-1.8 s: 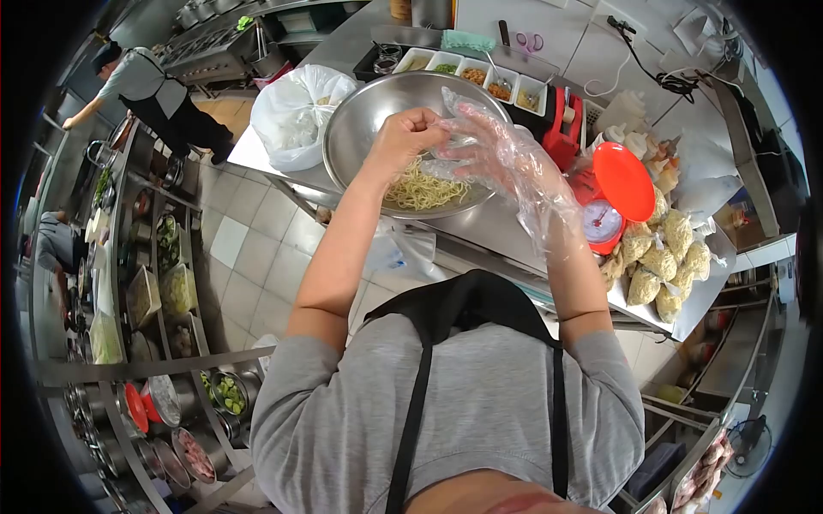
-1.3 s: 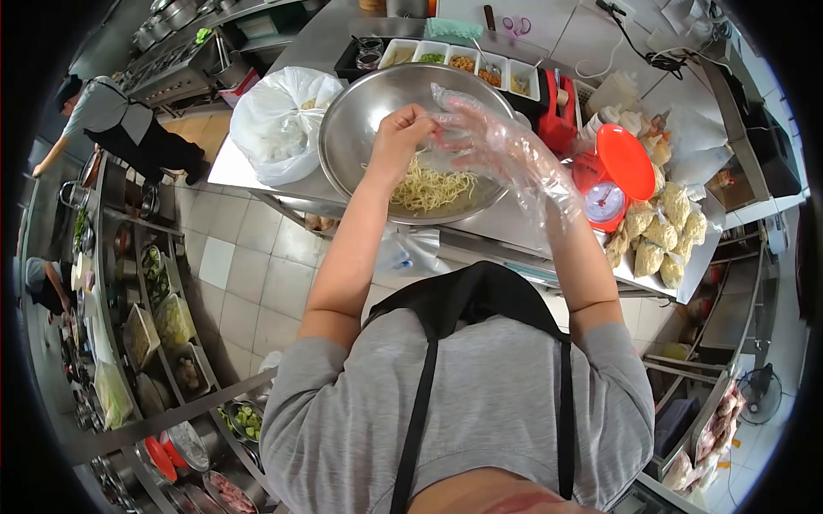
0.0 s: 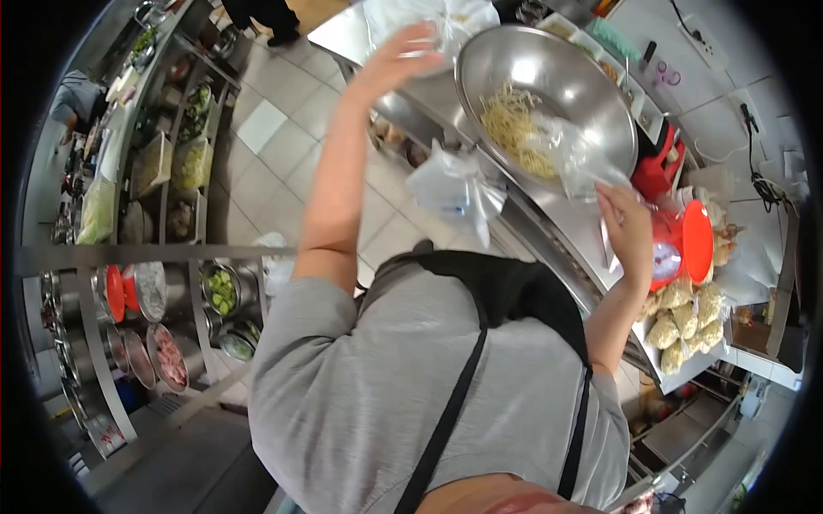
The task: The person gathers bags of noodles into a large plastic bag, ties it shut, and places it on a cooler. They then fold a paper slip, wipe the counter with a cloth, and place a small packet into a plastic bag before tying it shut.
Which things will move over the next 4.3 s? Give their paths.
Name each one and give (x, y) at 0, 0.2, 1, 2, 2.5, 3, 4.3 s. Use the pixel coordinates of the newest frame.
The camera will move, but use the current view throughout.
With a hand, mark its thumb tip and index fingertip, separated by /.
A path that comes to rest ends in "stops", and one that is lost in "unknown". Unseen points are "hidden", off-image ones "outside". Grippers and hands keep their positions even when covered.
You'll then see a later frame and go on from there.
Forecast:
large clear plastic bag with blue print: hidden hidden hidden hidden (437, 213) (429, 213) (426, 239)
left hand: (437, 55)/(428, 29) (348, 130)/(348, 123) (373, 290)/(376, 287) (375, 278)/(375, 274) (407, 293)/(404, 288) (424, 252)/(429, 250) (399, 265)/(406, 252)
right hand: (602, 201)/(601, 186) (608, 280)/(598, 266) (480, 212)/(491, 206) (465, 211)/(474, 209) (440, 221)/(442, 217) (444, 209)/(446, 206) (408, 271)/(409, 260)

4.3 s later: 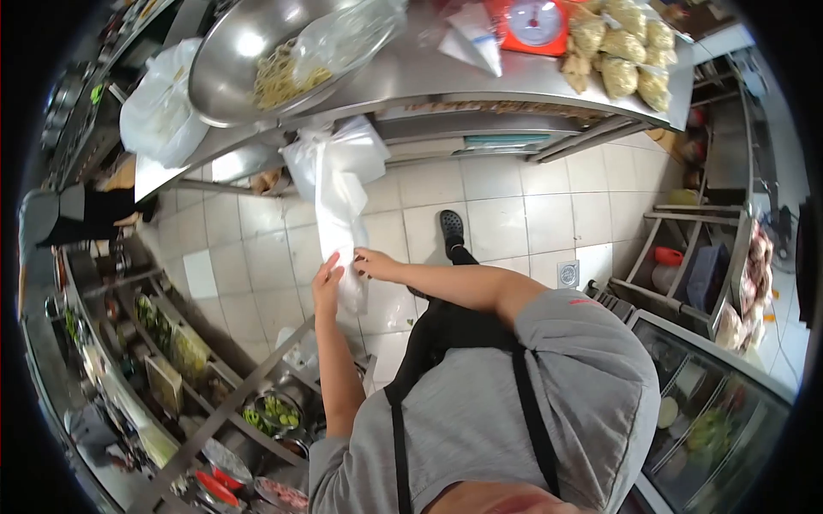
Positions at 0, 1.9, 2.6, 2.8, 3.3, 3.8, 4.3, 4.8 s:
large clear plastic bag with blue print: (341, 225) (553, 280) (590, 286) (627, 285) (654, 269) (634, 216) (638, 214) (697, 191)
left hand: (342, 266)/(337, 251) (408, 278)/(406, 277) (568, 200)/(550, 193) (619, 229)/(597, 235) (645, 240)/(634, 238) (611, 204)/(608, 205) (666, 182)/(660, 171) (701, 146)/(696, 139)
right hand: (354, 263)/(349, 253) (567, 304)/(564, 295) (672, 303)/(677, 304) (697, 295)/(700, 296) (704, 256)/(710, 251) (648, 220)/(649, 222) (637, 176)/(638, 162) (666, 108)/(675, 90)

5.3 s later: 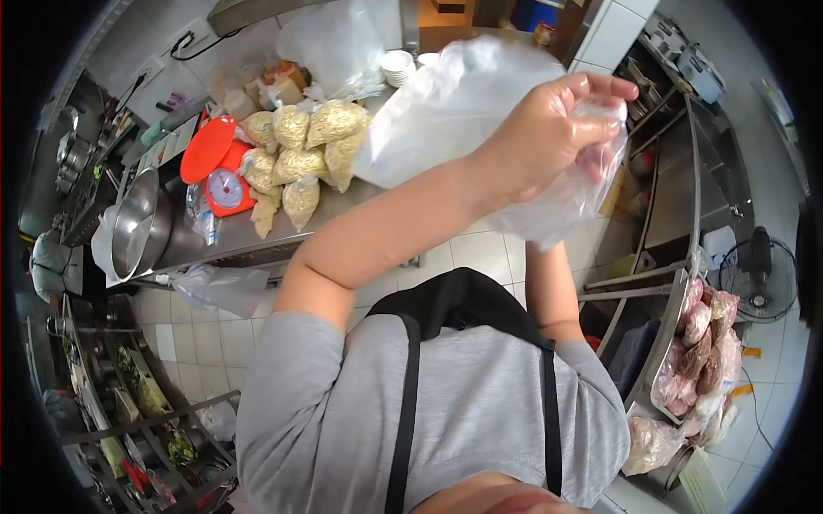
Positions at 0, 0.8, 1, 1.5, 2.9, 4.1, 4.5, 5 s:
large clear plastic bag with blue print: (469, 116) (452, 94) (444, 85) (476, 128) (460, 125) (443, 123) (444, 115) (438, 122)
small bag of noodles: (404, 153) (477, 94) (495, 81) (483, 115) hidden (428, 93) (434, 94) hidden
small bag of noodles: (336, 122) (336, 122) (336, 122) (336, 122) (451, 134) (427, 118) (427, 118) hidden
small bag of noodles: (381, 161) (381, 161) (381, 161) (381, 161) (381, 161) (381, 161) (377, 149) (419, 119)
left hand: (615, 119)/(625, 92) (371, 88)/(373, 56) (380, 101)/(360, 63) (432, 186)/(428, 151) (415, 143)/(404, 116) (382, 109)/(370, 83) (446, 179)/(441, 163) (386, 146)/(394, 137)
right hand: (558, 156)/(547, 114) (514, 87)/(527, 78) (494, 81)/(510, 48) (408, 109)/(407, 94) (388, 149)/(391, 141) (442, 97)/(429, 77) (369, 157)/(353, 143) (422, 123)/(424, 104)

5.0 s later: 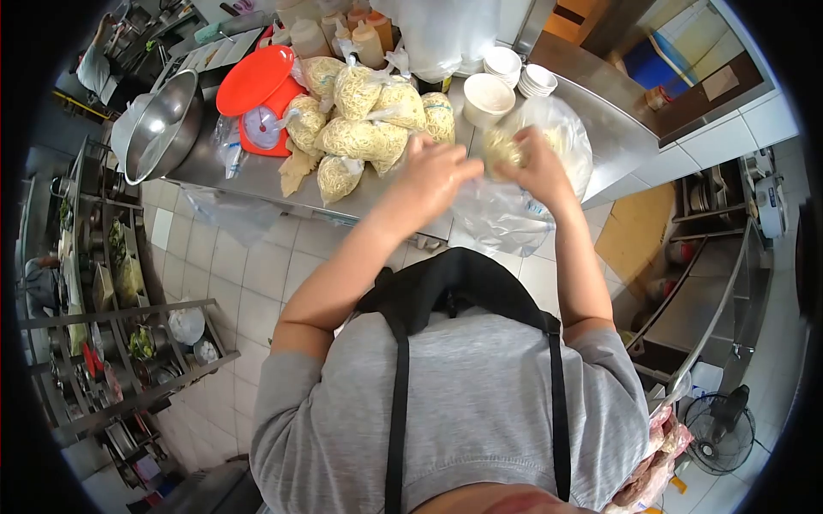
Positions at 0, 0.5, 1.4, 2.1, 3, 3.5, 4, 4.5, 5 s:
large clear plastic bag with blue print: (527, 180) (500, 184) (478, 154) (475, 171) (451, 174) (417, 169) (450, 192) (429, 172) (434, 207)
small bag of noodles: (399, 105) (399, 105) (399, 105) (399, 105) (383, 98) (432, 167) hidden hidden hidden
small bag of noodles: (360, 139) (360, 139) (360, 139) (360, 139) (360, 139) (360, 139) (352, 128) (450, 163) hidden
left hand: (458, 178)/(471, 172) (429, 149)/(428, 139) (363, 95)/(412, 75) (430, 242)/(436, 206) (405, 274)/(435, 213) (330, 184)/(360, 145) (402, 273)/(420, 196) (331, 169)/(345, 130) (366, 266)/(399, 201)
right hand: (507, 160)/(518, 138) (464, 149)/(451, 128) (548, 152)/(555, 99) (342, 105)/(342, 57) (387, 110)/(392, 74) (472, 161)/(433, 138) (347, 142)/(327, 116) (478, 146)/(457, 144) (343, 176)/(314, 174)

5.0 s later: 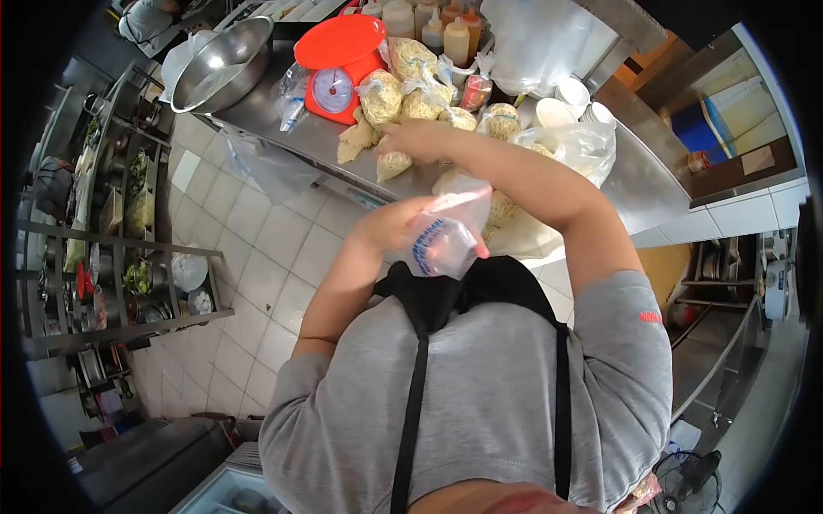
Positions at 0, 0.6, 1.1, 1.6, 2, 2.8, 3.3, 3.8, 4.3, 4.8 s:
large clear plastic bag with blue print: (514, 206) (529, 184) (529, 189) (557, 163) (555, 175) (511, 175) (527, 160) (473, 163) (494, 162) (484, 182)
small bag of noodles: (393, 158) (536, 151) hidden hidden hidden hidden hidden hidden hidden hidden
small bag of noodles: (499, 122) (499, 122) (498, 116) (563, 144) hidden hidden hidden hidden hidden hidden
small bag of noodles: (458, 122) (458, 122) (458, 122) (458, 122) (458, 122) (471, 89) (581, 188) hidden hidden hidden
small bag of noodles: (410, 58) (410, 58) (410, 58) (410, 58) (410, 58) (410, 58) (410, 58) (402, 56) (498, 111) hidden
left hand: (441, 243)/(478, 192) (447, 193)/(486, 151) (438, 186)/(480, 165) (539, 50)/(562, 42) (484, 194)/(522, 188) (428, 149)/(448, 104) (460, 109)/(473, 48) (406, 143)/(408, 96) (400, 103)/(418, 76) (429, 156)/(426, 113)
right hand: (409, 157)/(381, 148) (540, 145)/(522, 125) (498, 123)/(497, 94) (574, 172)/(556, 117) (630, 101)/(632, 109) (486, 80)/(485, 73) (603, 146)/(585, 136) (399, 72)/(403, 37) (515, 120)/(479, 86) (377, 92)/(367, 81)

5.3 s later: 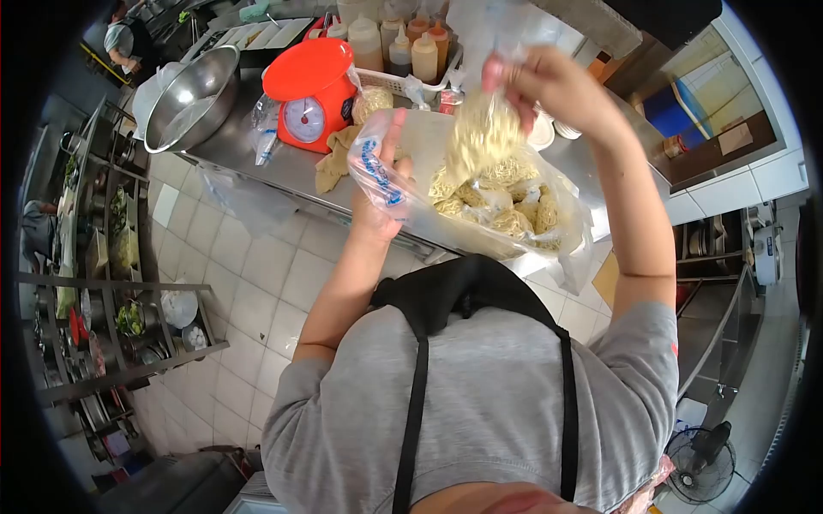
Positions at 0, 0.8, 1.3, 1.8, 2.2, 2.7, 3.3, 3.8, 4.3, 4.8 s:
large clear plastic bag with blue print: (482, 199) (469, 204) (477, 207) (464, 214) (459, 201) (441, 199) (521, 228) (542, 201) (598, 221) (612, 208)
small bag of noodles: (400, 127) (400, 127) (400, 127) (388, 147) (422, 98) (440, 192) hidden hidden hidden hidden
small bag of noodles: (373, 104) (373, 104) (373, 104) (373, 104) (373, 104) (366, 108) (498, 208) (541, 177) (599, 262) (632, 188)
small clear plastic packet: (414, 90) (393, 61) (422, 76) hidden hidden hidden (424, 103) hidden hidden hidden
left hand: (390, 151)/(387, 113) (378, 184)/(375, 137) (383, 181)/(383, 138) (376, 203)/(391, 157) (368, 183)/(374, 139) (365, 188)/(371, 144) (479, 169)/(461, 104) (451, 1)/(499, 16) outside (666, 59)/(646, 49)
right hand: (486, 74)/(480, 90) (399, 47)/(400, 52) (421, 57)/(423, 69) (400, 137)/(372, 129) (429, 117)/(411, 73) (349, 100)/(350, 93) (510, 136)/(507, 154) (622, 273)/(624, 246) (727, 166)/(723, 156) (704, 162)/(707, 152)

